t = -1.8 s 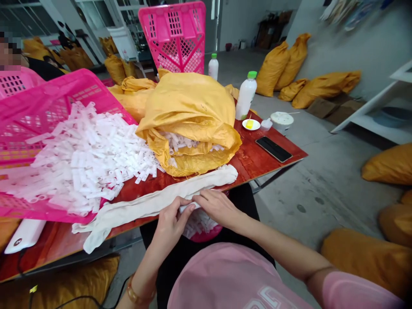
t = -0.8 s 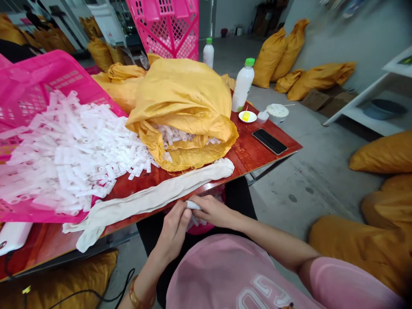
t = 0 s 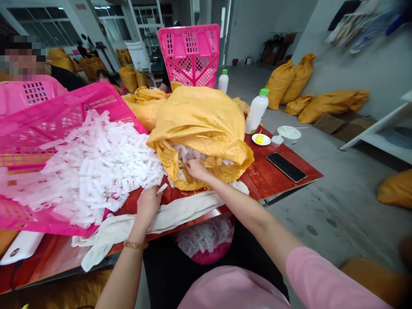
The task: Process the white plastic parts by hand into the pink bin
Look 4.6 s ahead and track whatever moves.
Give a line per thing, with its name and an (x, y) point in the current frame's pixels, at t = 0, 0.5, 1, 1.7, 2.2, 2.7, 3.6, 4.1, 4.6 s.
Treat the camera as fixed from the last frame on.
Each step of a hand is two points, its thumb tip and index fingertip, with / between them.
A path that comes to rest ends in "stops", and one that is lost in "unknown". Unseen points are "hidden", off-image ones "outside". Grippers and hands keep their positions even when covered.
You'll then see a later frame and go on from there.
white plastic insert: (162, 188) (159, 195) (155, 214) (189, 224) (195, 227) hidden hidden hidden hidden
white plastic tube: hidden hidden hidden (205, 220) (204, 230) (205, 229) hidden hidden hidden
white plastic insert: hidden hidden hidden hidden hidden hidden (168, 205) (192, 221) (188, 222)
white plastic tube: hidden hidden hidden (196, 178) (196, 178) (196, 178) (207, 199) (201, 223) (200, 227)
left hand: (161, 193)/(159, 194) (162, 196)/(161, 195) (161, 216)/(154, 215) (195, 226)/(198, 217) (194, 226)/(192, 240) (181, 212)/(181, 213) (175, 208)/(170, 206) (194, 221)/(197, 211) (189, 222)/(188, 236)
right hand: (188, 166)/(186, 170) (175, 174)/(178, 168) (184, 171)/(186, 164) (204, 228)/(200, 225) (201, 239)/(199, 238) (210, 245)/(203, 231) (202, 202)/(203, 200) (198, 228)/(198, 227) (197, 236)/(195, 235)

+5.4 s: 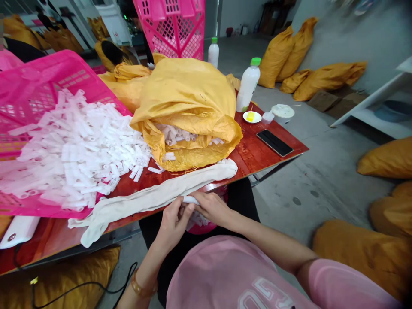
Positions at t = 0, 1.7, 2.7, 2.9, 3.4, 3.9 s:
white plastic insert: hidden hidden (149, 187) (162, 182) (183, 204) hidden
white plastic tube: hidden hidden (198, 151) (196, 176) (193, 205) (189, 206)
left hand: (189, 204)/(186, 213) (142, 174)/(143, 175) (151, 191)/(150, 188) (167, 187)/(162, 185) (183, 201)/(186, 195) (182, 207)/(181, 220)
right hand: (191, 206)/(186, 200) (195, 204)/(193, 201) (198, 154)/(195, 149) (196, 184)/(192, 180) (189, 209)/(186, 207) (191, 212)/(186, 206)

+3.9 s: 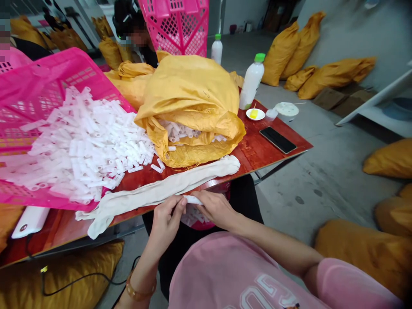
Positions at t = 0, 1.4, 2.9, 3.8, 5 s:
white plastic insert: hidden (159, 183) (182, 194) hidden hidden
white plastic tube: hidden (201, 156) (191, 197) (198, 207) hidden
left hand: (185, 200)/(185, 212) (162, 181)/(161, 180) (180, 196)/(182, 199) (192, 208)/(193, 209) (157, 163)/(156, 166)
right hand: (195, 205)/(189, 200) (193, 159)/(196, 161) (187, 203)/(188, 203) (195, 205)/(201, 212) (203, 211)/(199, 200)

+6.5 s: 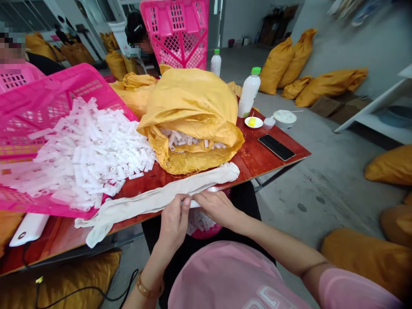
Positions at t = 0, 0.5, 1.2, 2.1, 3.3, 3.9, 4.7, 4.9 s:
white plastic insert: hidden hidden hidden (152, 188) (176, 198) (185, 199) hidden hidden
left hand: (189, 200)/(192, 198) (184, 203)/(186, 212) (181, 199)/(182, 203) (150, 188)/(154, 184) (181, 198)/(181, 196) (184, 198)/(184, 210) (146, 170)/(147, 171) (150, 169)/(150, 172)
right hand: (195, 206)/(193, 203) (194, 218)/(192, 218) (201, 218)/(199, 216) (174, 146)/(173, 141) (196, 200)/(189, 197) (192, 205)/(189, 205) (199, 166)/(196, 167) (193, 165)/(194, 168)

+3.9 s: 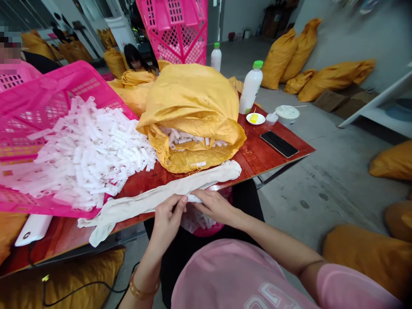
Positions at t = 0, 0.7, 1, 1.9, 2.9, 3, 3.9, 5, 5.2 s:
white plastic insert: hidden hidden hidden (167, 187) (187, 198) (187, 198) (190, 203) (195, 211) (195, 212)
white plastic tube: (200, 164) (200, 164) (195, 166) (200, 185) (194, 200) (195, 200) (199, 208) (204, 226) (205, 225)
left hand: (185, 197)/(186, 209) (147, 168)/(148, 169) (151, 167)/(151, 170) (180, 189)/(173, 188) (191, 194)/(188, 203) (184, 192)/(188, 197) (193, 208)/(192, 213) (198, 214)/(195, 223) (198, 215)/(198, 221)
right hand: (193, 204)/(190, 203) (200, 164)/(197, 165) (194, 163)/(195, 165) (195, 190)/(197, 197) (192, 204)/(190, 203) (190, 205)/(191, 205) (196, 208)/(193, 212) (198, 218)/(207, 218) (197, 211)/(200, 217)

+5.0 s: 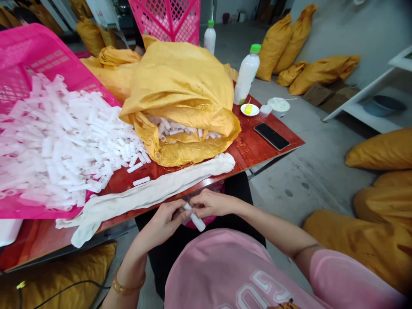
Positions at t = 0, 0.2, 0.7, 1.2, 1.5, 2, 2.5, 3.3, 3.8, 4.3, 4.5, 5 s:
white plastic tube: (198, 221) (198, 220) (197, 224) (198, 208) hidden hidden hidden hidden hidden hidden hidden hidden
white plastic insert: (141, 181) (141, 181) (141, 181) (141, 181) (140, 175) (133, 188) (169, 189) (174, 195) (177, 202) (182, 207) (184, 205) (186, 203)
white plastic tube: hidden hidden hidden hidden hidden hidden (190, 186) (184, 195) (186, 202) (196, 218) (197, 217) (196, 207)
left hand: (191, 210)/(188, 219) (191, 211)/(190, 217) (192, 213)/(188, 220) (187, 212)/(189, 208) (143, 176)/(143, 174) (138, 188)/(143, 182) (172, 190)/(169, 184) (174, 195)/(175, 207) (182, 207)/(183, 211) (187, 211)/(186, 217) (187, 210)/(187, 215) (187, 208)/(191, 216)
right hand: (191, 214)/(200, 213) (189, 207)/(193, 213) (188, 215)/(198, 216) (198, 213)/(195, 213) (196, 177)/(197, 179) unknown

